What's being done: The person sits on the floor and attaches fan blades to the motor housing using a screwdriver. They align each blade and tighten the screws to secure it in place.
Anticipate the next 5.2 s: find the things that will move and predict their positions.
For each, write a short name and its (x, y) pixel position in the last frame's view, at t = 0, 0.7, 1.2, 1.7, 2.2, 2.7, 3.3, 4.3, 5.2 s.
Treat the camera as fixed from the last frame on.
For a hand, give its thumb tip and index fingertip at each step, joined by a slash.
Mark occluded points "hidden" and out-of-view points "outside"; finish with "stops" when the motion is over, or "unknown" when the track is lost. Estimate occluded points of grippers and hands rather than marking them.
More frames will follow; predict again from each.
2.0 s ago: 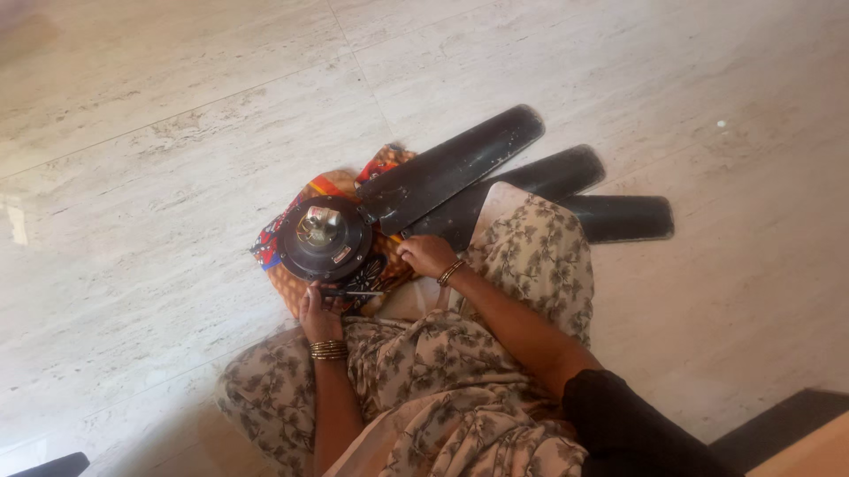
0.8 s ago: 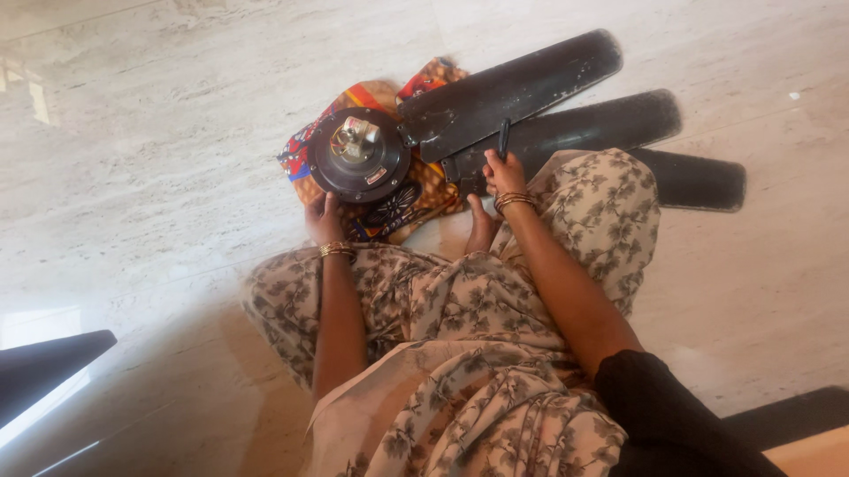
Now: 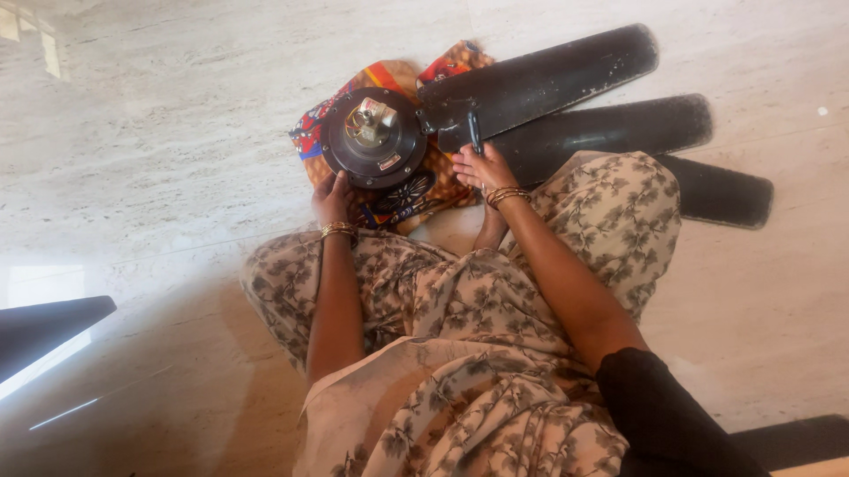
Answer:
round dark fan motor housing: (374, 138) (372, 127) (377, 114) (385, 109) (392, 125) (383, 117) (386, 130) (389, 142) (389, 142)
black-handled screwdriver: (476, 140) (450, 148) (439, 145) (440, 152) (438, 146) (443, 144) (452, 135) (497, 131) (514, 109)
left hand: (340, 174)/(343, 168) (342, 173)/(342, 171) (343, 107)/(340, 89) (338, 105)/(334, 93) (338, 182)/(334, 178) (338, 103)/(338, 96) (338, 172)/(321, 160) (336, 193)/(334, 182) (413, 210)/(414, 204)
right hand: (468, 150)/(466, 151) (443, 159)/(439, 159) (436, 165)/(432, 162) (436, 166)/(431, 162) (435, 163)/(431, 161) (438, 160)/(433, 158) (443, 149)/(439, 150) (480, 140)/(480, 148) (516, 120)/(523, 110)

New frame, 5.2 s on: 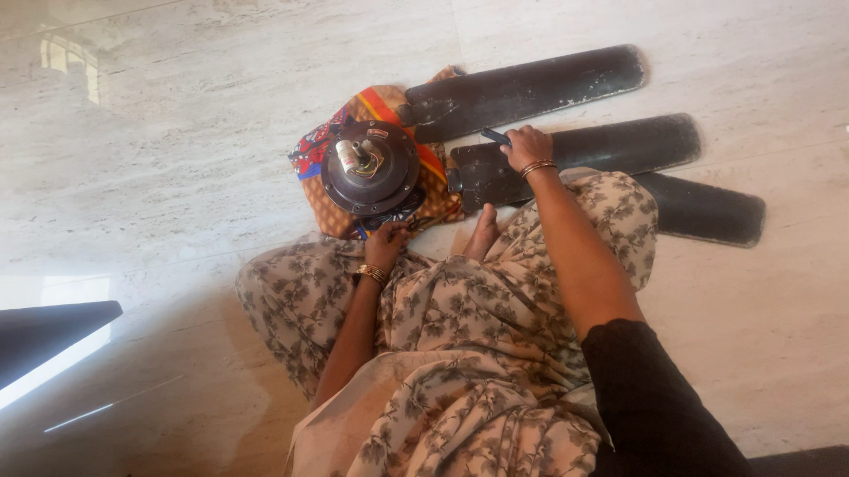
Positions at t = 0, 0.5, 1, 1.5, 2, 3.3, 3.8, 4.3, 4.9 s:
round dark fan motor housing: (370, 167) (370, 167) (370, 167) (370, 167) (368, 156) (374, 186) stops
black-handled screwdriver: (500, 138) (496, 139) (501, 138) (525, 66) (513, 101) (504, 111) (499, 144) (505, 163) (490, 78)
black fan blade: (577, 155) (576, 154) (585, 151) (591, 131) (608, 168) (601, 170) (599, 194) (601, 228) (602, 232)
left hand: (403, 231)/(405, 226) (403, 230)/(405, 225) (405, 230)/(406, 225) (399, 207)/(401, 201) (360, 115)/(357, 131) (398, 135)/(401, 136) (383, 150)/(390, 149) (450, 222)/(452, 223) (454, 235)/(455, 238)
right hand: (502, 148)/(509, 139) (498, 147)/(504, 139) (504, 147)/(513, 143) (515, 79)/(529, 69) (508, 113)/(522, 112) (501, 122)/(517, 124) (496, 154)/(506, 155) (502, 173)/(517, 174) (495, 83)/(501, 77)

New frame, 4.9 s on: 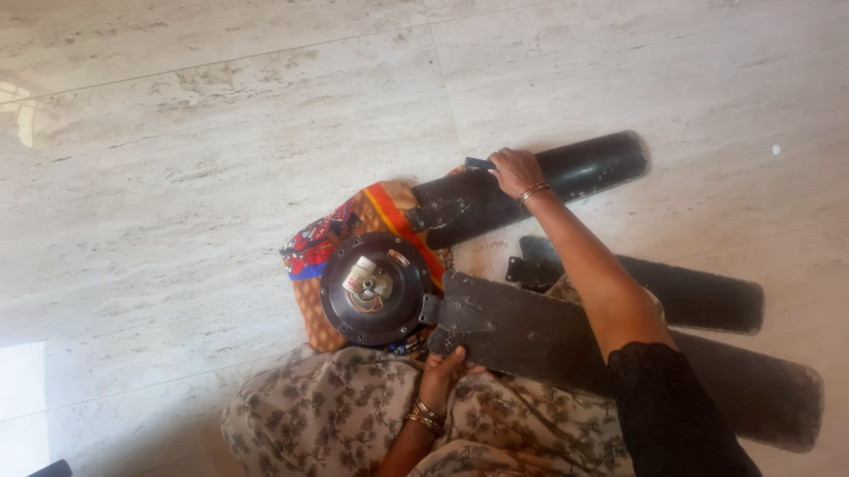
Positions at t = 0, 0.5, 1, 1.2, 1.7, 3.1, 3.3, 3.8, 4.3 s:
black-handled screwdriver: (484, 164) (535, 160) (637, 216) (626, 226) (603, 253) (573, 236) (573, 238) (567, 245) (565, 244)
black fan blade: (621, 356) (621, 371) (612, 373) (619, 382) (623, 324) (605, 288) stops
black fan blade: (531, 186) (583, 213) (655, 269) (662, 279) (746, 382) stops
left hand: (460, 346)/(463, 351) (461, 357)/(463, 365) (474, 363)/(475, 369) (474, 364)/(475, 367) (488, 336)/(489, 340) (485, 311)/(486, 310) (483, 310)/(481, 305) stops
right hand: (490, 170)/(495, 164) (534, 168)/(545, 162) (629, 223)/(640, 222) (620, 230)/(634, 233) (600, 262)/(613, 257) (570, 243)/(582, 234) (569, 244)/(580, 232) (565, 249)/(576, 237) (565, 248)/(575, 237)

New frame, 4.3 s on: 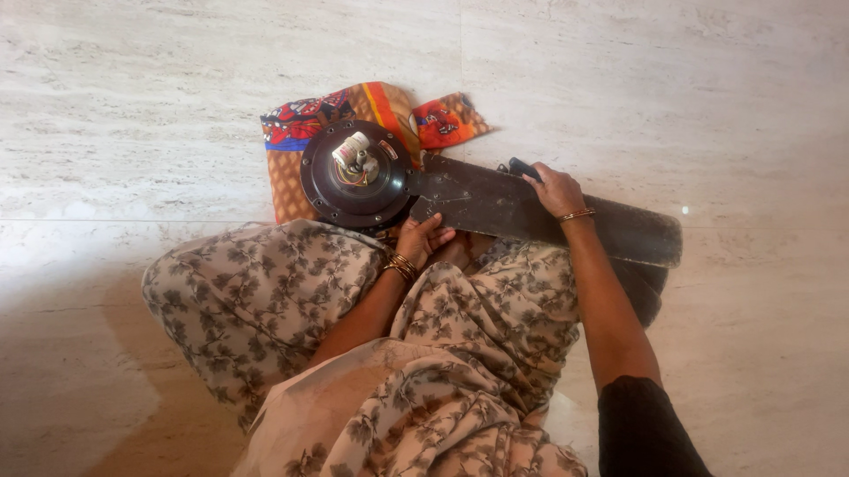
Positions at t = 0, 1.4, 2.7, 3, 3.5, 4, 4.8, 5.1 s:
black-handled screwdriver: (528, 171) (530, 153) hidden (494, 149) stops
right hand: (525, 178)/(534, 173) (530, 165)/(532, 159) (463, 131)/(460, 135) (460, 126)/(457, 109) (444, 147)/(444, 144) (411, 191)/(411, 187) (406, 192)/(407, 188) (404, 197)/(407, 194)

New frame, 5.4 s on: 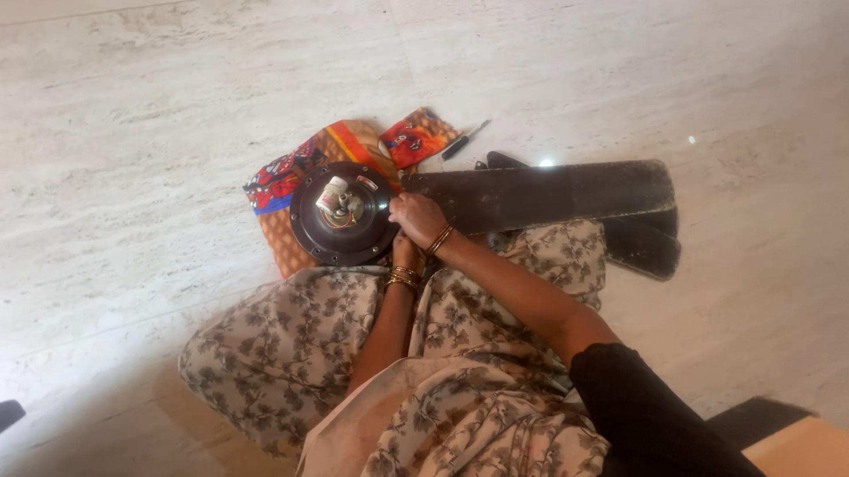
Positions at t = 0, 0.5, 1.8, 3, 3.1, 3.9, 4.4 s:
left hand: (415, 224)/(419, 216) (410, 221)/(417, 219) (398, 226)/(412, 215) (403, 225)/(415, 217) stops

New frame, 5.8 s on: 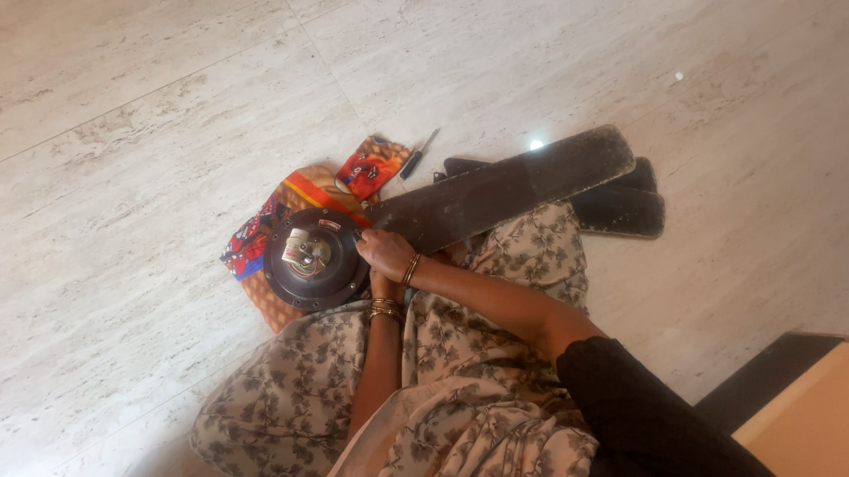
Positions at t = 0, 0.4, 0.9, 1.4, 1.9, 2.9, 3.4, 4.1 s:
left hand: (378, 250)/(389, 240) (386, 247)/(390, 243) (391, 243)/(396, 235) (403, 242)/(399, 232) (405, 240)/(401, 231) (405, 238)/(404, 228) (409, 236)/(410, 233) (397, 236)/(401, 230)
right hand: (367, 253)/(369, 250) (362, 251)/(367, 246) (364, 250)/(369, 245) (367, 242)/(367, 240) (366, 238)/(368, 234) (368, 230)/(367, 226) (402, 180)/(407, 178) (406, 180)/(410, 177)

